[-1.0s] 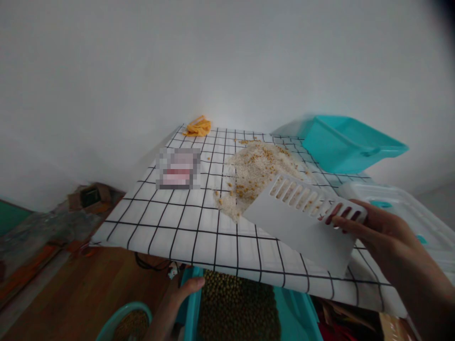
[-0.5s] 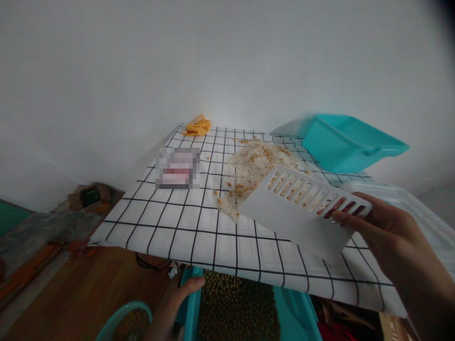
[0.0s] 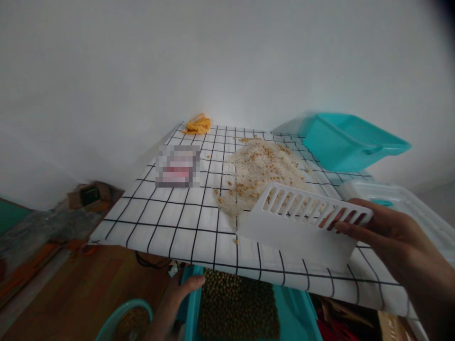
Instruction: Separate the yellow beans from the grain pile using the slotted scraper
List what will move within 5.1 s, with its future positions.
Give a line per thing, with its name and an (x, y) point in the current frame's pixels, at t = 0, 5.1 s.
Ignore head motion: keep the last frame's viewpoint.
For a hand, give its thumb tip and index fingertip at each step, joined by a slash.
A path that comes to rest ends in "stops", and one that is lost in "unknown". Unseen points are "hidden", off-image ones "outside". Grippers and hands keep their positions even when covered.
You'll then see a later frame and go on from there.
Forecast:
white slotted plastic scraper: (306, 224) (259, 209)
left hand: (193, 313)/(197, 282) (180, 272)/(188, 264)
right hand: (333, 223)/(328, 218) (278, 207)/(279, 212)

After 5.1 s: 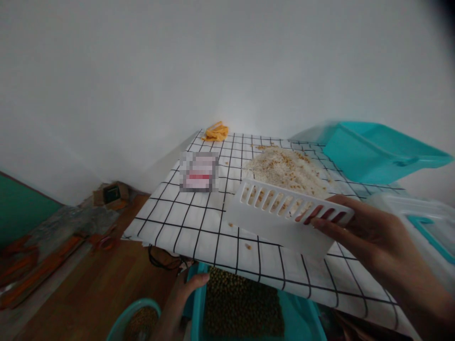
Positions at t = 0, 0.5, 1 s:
white slotted plastic scraper: (286, 216) (294, 230) (298, 226)
left hand: (200, 273)/(207, 265) (208, 297)/(205, 273) (203, 295)/(201, 272)
right hand: (308, 216)/(307, 221) (320, 231)/(315, 234) (327, 229)/(321, 229)

